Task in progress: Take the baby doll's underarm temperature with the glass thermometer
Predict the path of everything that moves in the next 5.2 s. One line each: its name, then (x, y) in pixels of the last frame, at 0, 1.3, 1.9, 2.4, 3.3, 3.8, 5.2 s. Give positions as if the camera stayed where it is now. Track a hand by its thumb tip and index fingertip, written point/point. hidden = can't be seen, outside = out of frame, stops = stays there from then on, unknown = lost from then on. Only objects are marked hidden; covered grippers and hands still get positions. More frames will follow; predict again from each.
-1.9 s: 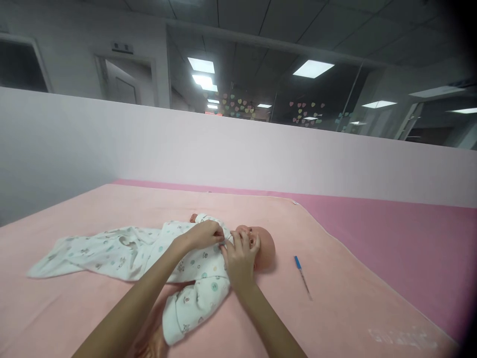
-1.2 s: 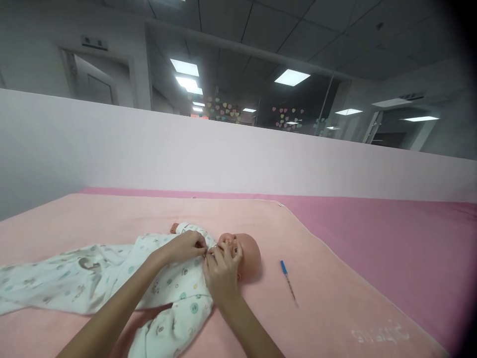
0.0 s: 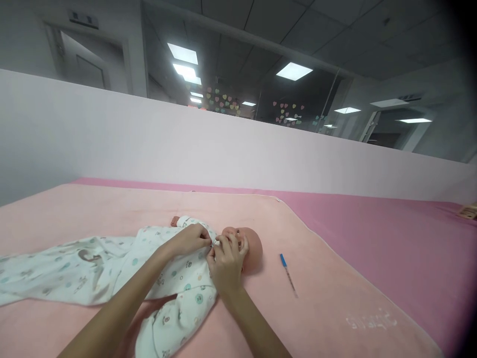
white patterned baby onesie: (160, 266) (153, 270) (148, 271) (148, 273) (149, 275) (148, 274) (139, 276)
left hand: (210, 241)/(204, 249) (191, 251)/(195, 248) (181, 248)/(192, 245) (181, 247)/(193, 242) (186, 248)/(187, 251) (185, 244)/(187, 248) (151, 257)/(164, 251)
right hand: (216, 246)/(212, 247) (215, 250)/(211, 256) (190, 249)/(189, 252) (190, 251)/(187, 258) (192, 252)/(187, 255) (190, 248)/(187, 253) (161, 256)/(160, 250)

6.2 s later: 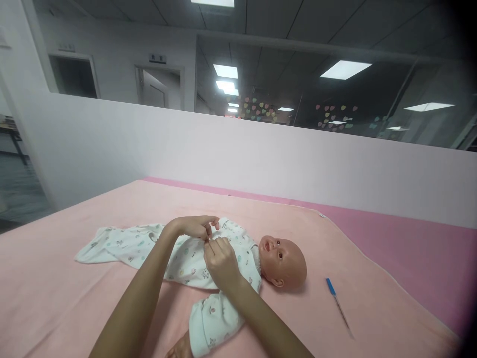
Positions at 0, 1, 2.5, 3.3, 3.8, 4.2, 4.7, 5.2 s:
glass thermometer with blue end: (339, 306) (339, 306) (339, 306) (359, 270) (255, 230) (248, 225) hidden hidden
white patterned baby onesie: (190, 260) (189, 260) (200, 259) stops
left hand: (203, 239)/(217, 232) (208, 240)/(214, 233) (233, 242)/(236, 248) (235, 221)/(237, 226) (240, 218)/(238, 221) (241, 216)/(242, 218) stops
right hand: (211, 245)/(207, 253) (213, 243)/(208, 236) (350, 309)/(354, 313) (372, 293)/(370, 298) (274, 228)/(269, 232) (254, 223)/(253, 227) (256, 227)/(253, 226) (253, 230)/(248, 226)

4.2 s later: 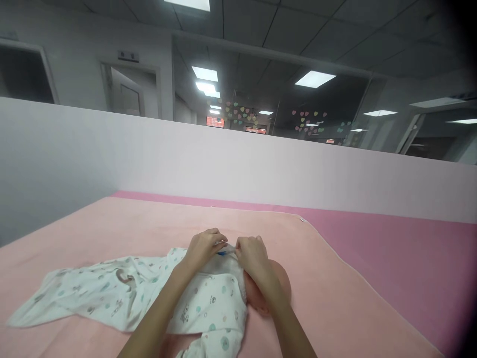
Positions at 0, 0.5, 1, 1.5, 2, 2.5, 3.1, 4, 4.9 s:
left hand: (225, 242)/(226, 243) (226, 243)/(228, 244) (225, 242)/(225, 244) (227, 246)/(228, 249) (222, 251)/(226, 253) (221, 249)/(225, 250) (180, 252)/(196, 250) (231, 244)/(228, 247) (226, 248)/(219, 253)
right hand: (239, 248)/(238, 253) (241, 250)/(238, 249) (238, 255)/(233, 250) (238, 253)/(233, 253) (240, 256)/(234, 259) (238, 256)/(233, 259) (249, 258)/(244, 267) (239, 283)/(233, 280) (271, 235)/(263, 250)

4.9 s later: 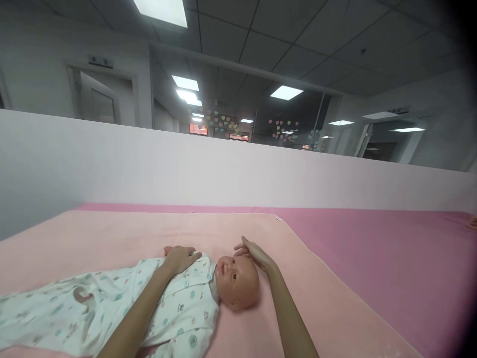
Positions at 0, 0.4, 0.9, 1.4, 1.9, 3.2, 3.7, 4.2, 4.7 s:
right hand: (242, 235)/(236, 250) (247, 249)/(228, 266) (245, 251)/(229, 268) (249, 251)/(239, 253) (249, 251)/(235, 253) unknown

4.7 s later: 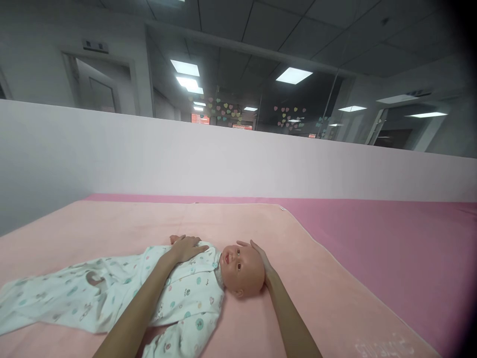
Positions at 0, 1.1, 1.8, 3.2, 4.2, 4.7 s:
left hand: (208, 246)/(202, 246) (209, 265)/(205, 261) (190, 262)/(201, 261) (201, 243)/(200, 238) (166, 284)/(179, 263) (150, 257)/(164, 254)
right hand: (253, 240)/(236, 244) (259, 228)/(252, 229) (215, 267)/(209, 263) unknown

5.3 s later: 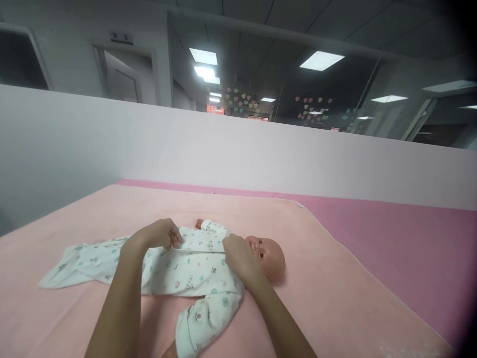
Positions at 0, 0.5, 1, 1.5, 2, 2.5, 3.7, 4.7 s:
glass thermometer with blue end: hidden (246, 273) (245, 224) (248, 209) (230, 201) (233, 202) (233, 209) (290, 255)
left hand: (167, 244)/(182, 243) (170, 243)/(170, 246) (222, 220)/(225, 216) (234, 215)/(235, 208) (211, 201)/(211, 192) (209, 205)/(209, 199) (211, 211)/(213, 204) (223, 224)/(226, 222)
right hand: (237, 253)/(227, 252) (241, 254)/(231, 254) (250, 212)/(250, 202) (271, 201)/(272, 199) (267, 207)/(255, 198) (265, 213)/(258, 201) (265, 220)/(260, 207) (306, 262)/(304, 261)

